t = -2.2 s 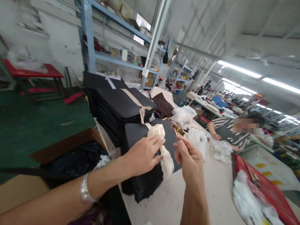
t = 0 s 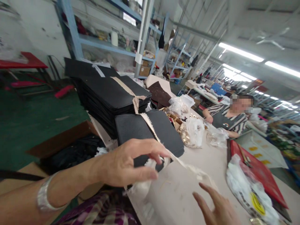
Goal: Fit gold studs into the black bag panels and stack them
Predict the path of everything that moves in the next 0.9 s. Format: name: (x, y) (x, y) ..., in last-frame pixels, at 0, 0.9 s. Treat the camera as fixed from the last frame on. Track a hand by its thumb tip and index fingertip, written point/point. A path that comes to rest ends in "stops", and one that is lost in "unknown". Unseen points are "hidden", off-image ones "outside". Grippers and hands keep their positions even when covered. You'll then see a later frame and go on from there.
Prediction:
cream cloth tie strip: (166, 156) (155, 162)
left hand: (158, 162)/(170, 152) (143, 119)/(145, 121)
right hand: (190, 188)/(193, 180) (168, 161)/(165, 167)

